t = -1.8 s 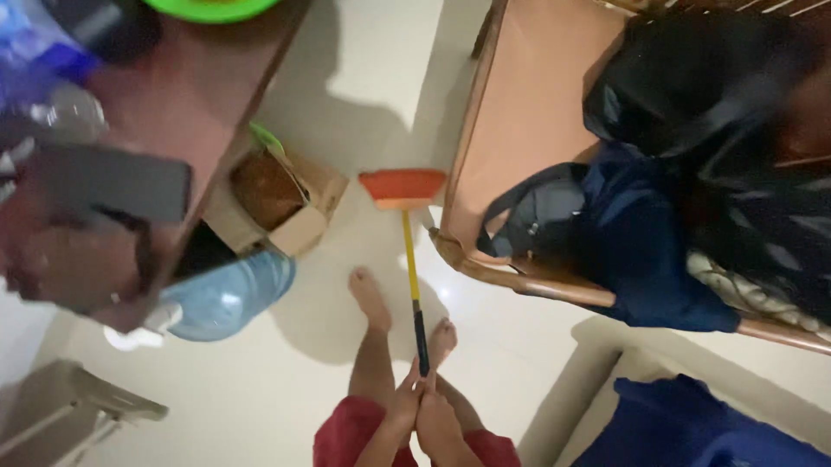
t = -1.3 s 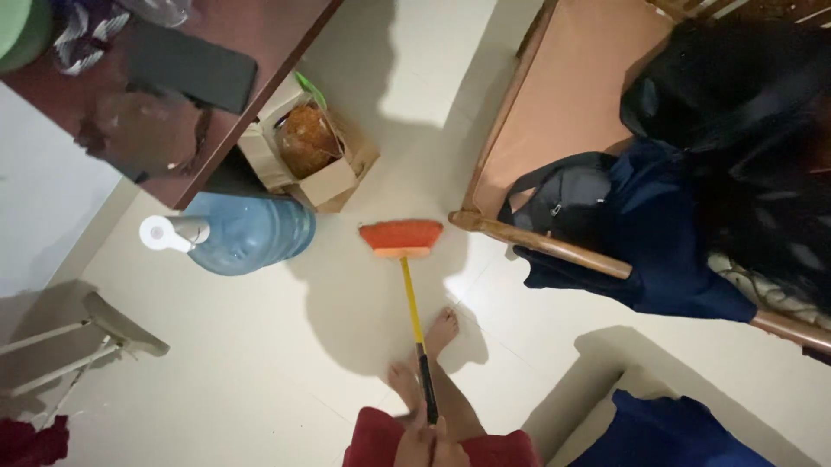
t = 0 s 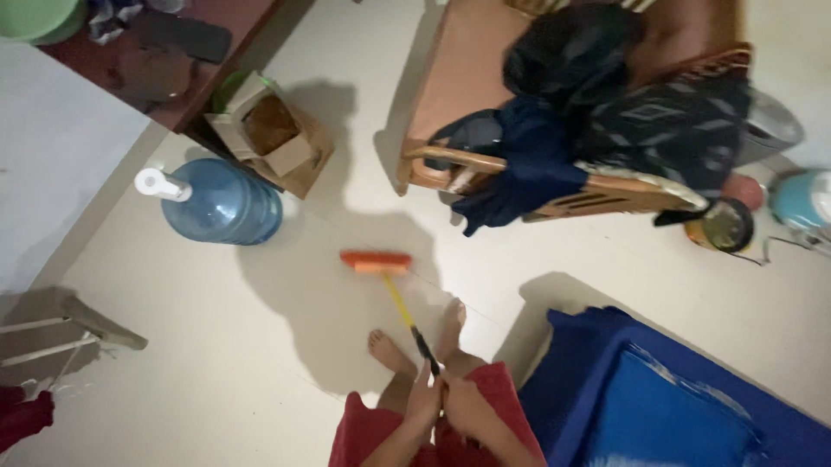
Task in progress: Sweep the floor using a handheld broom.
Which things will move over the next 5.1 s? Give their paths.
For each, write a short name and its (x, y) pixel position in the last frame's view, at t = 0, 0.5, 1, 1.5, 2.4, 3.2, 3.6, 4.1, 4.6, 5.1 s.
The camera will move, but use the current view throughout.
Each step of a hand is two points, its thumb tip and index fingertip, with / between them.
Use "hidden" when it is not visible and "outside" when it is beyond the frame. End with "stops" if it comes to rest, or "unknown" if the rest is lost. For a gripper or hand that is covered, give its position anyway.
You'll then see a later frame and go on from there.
orange broom with yellow and black handle: (401, 309) (494, 249) (457, 290) (372, 403) (330, 421) outside (305, 449) (316, 412) outside (297, 317)
left hand: (444, 379)/(433, 360) (500, 310)/(501, 307) (489, 340)/(503, 337) (420, 404)/(435, 394) outside/(396, 448) outside outside (349, 438)/(376, 430) outside (339, 384)/(354, 366)
right hand: (445, 391)/(442, 384) (506, 316)/(510, 307) (494, 362)/(490, 354) (435, 417)/(434, 412) (395, 460)/(407, 449) outside outside (366, 440)/(371, 433) outside (345, 380)/(352, 365)

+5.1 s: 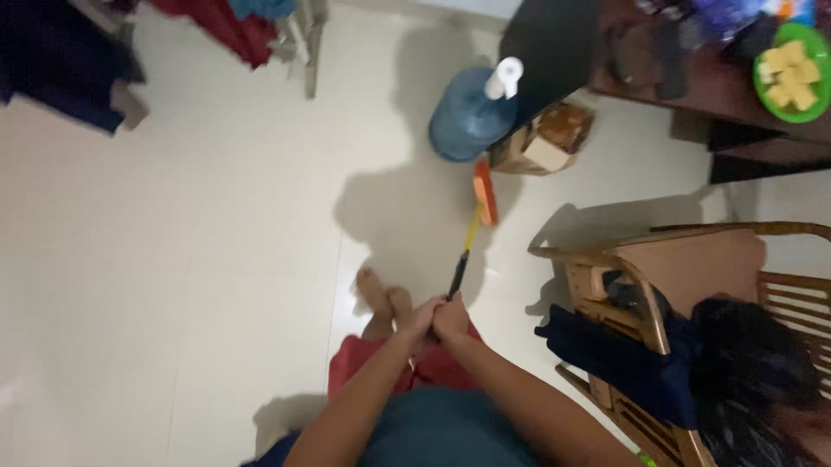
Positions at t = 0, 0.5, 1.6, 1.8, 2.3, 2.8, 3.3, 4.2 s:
orange broom with yellow and black handle: (471, 233) (392, 239) (413, 168) (391, 159) (288, 166) (418, 47) (350, 77) outside
left hand: (442, 295)/(451, 298) (383, 284)/(399, 289) (397, 215)/(416, 224) (375, 201)/(398, 205) (325, 194)/(341, 199) (400, 114)/(414, 129) (359, 123)/(379, 130) outside/(364, 15)
right hand: (439, 297)/(448, 295) (380, 289)/(387, 289) (398, 225)/(411, 228) (383, 221)/(391, 222) (329, 209)/(332, 217) (403, 123)/(414, 123) (360, 144)/(361, 141) (387, 32)/(392, 47)

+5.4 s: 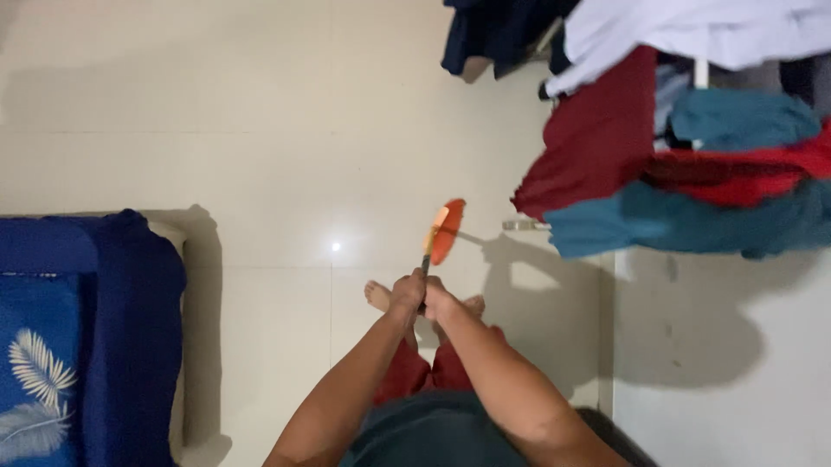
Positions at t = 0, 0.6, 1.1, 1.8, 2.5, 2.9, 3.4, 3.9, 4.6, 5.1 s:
orange broom with yellow and black handle: (431, 241) (342, 177) (450, 182) (410, 131) (447, 94) (509, 108) (369, 66) (363, 19) (446, 19) outside
left hand: (419, 268)/(423, 283) (354, 228)/(347, 228) (416, 232)/(425, 244) (403, 164)/(415, 177) (425, 142)/(434, 154) (469, 138)/(475, 164) (380, 115)/(390, 128) (368, 71)/(378, 95) (431, 38)/(445, 58) outside/(345, 12)
right hand: (413, 274)/(406, 283) (364, 237)/(357, 247) (414, 232)/(416, 236) (414, 181)/(404, 190) (418, 163)/(412, 168) (468, 155)/(468, 166) (367, 104)/(368, 117) (360, 92)/(356, 101) (435, 81)/(432, 85) (336, 31)/(336, 43)

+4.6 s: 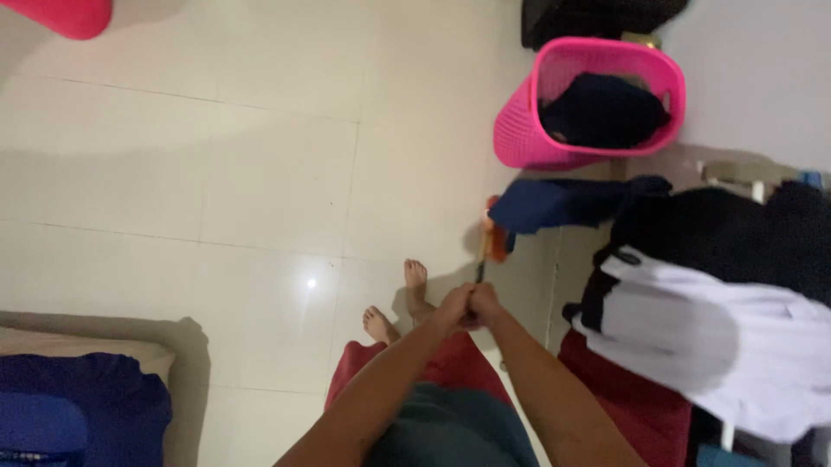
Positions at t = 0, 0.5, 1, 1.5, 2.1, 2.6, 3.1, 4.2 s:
orange broom with yellow and black handle: (486, 249) (362, 202) (252, 241) (197, 437) (256, 319) (251, 283) (269, 384) (246, 235)
left hand: (474, 284)/(483, 296) (382, 224)/(389, 228) (314, 282)/(312, 276) (239, 413)/(260, 402) (311, 292)/(329, 290) (300, 300)/(312, 289) (316, 348)/(330, 341) (297, 243)/(314, 227)
right hand: (466, 296)/(462, 298) (375, 236)/(374, 244) (316, 287)/(310, 292) (254, 415)/(264, 421) (311, 311)/(318, 314) (303, 309)/(314, 314) (313, 365)/(323, 367) (308, 243)/(325, 241)

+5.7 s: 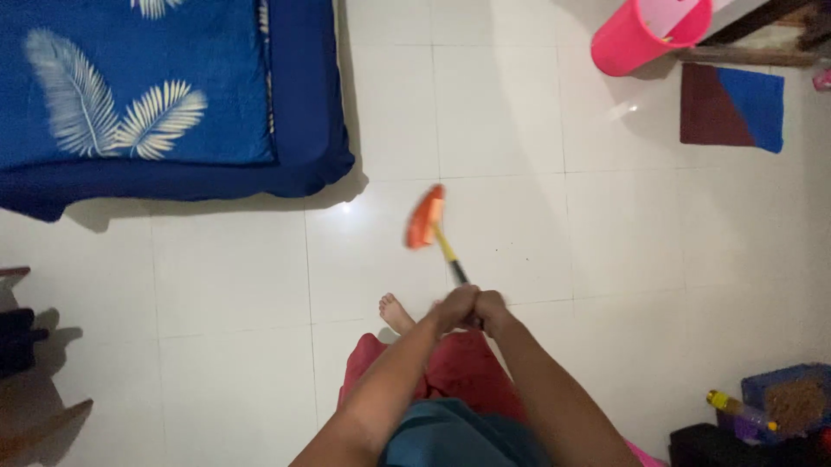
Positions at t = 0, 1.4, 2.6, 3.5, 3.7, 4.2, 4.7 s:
orange broom with yellow and black handle: (443, 243) (469, 160) (381, 55) (491, 100) (432, 27) outside (476, 56)
left hand: (476, 286)/(480, 298) (490, 195)/(491, 215) (398, 81)/(401, 99) (481, 95)/(479, 117) (443, 51)/(442, 69) (408, 14)/(409, 34) (485, 69)/(484, 93)
right hand: (469, 296)/(466, 302) (478, 209)/(478, 213) (398, 96)/(389, 100) (473, 118)/(465, 128) (439, 67)/(425, 75) (407, 36)/(399, 46) (484, 75)/(473, 83)

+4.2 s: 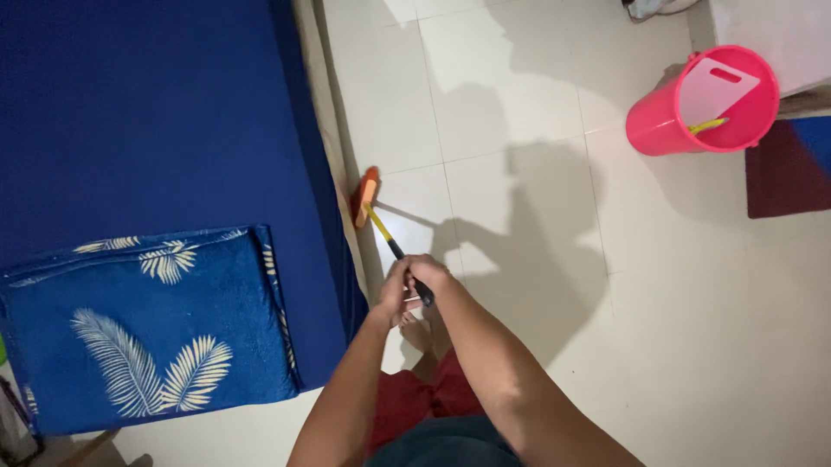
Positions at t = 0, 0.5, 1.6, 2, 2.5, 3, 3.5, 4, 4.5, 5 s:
orange broom with yellow and black handle: (382, 228) (486, 255) (370, 153) (458, 192) (426, 150) (344, 103) (448, 140) (380, 50) (342, 20) (454, 89)
left hand: (405, 263)/(410, 269) (496, 276)/(499, 289) (404, 176)/(403, 191) (468, 217)/(472, 240) (421, 185)/(431, 195) (358, 126)/(369, 135) (442, 144)/(447, 169) (372, 90)/(378, 100) (364, 46)/(373, 70) (418, 66)/(417, 93)
right hand: (409, 258)/(402, 271) (496, 283)/(485, 292) (395, 192)/(386, 205) (461, 224)/(449, 233) (410, 183)/(415, 191) (366, 143)/(383, 148) (433, 154)/(433, 165) (370, 94)/(367, 102) (364, 59)/(362, 77) (422, 88)/(416, 94)

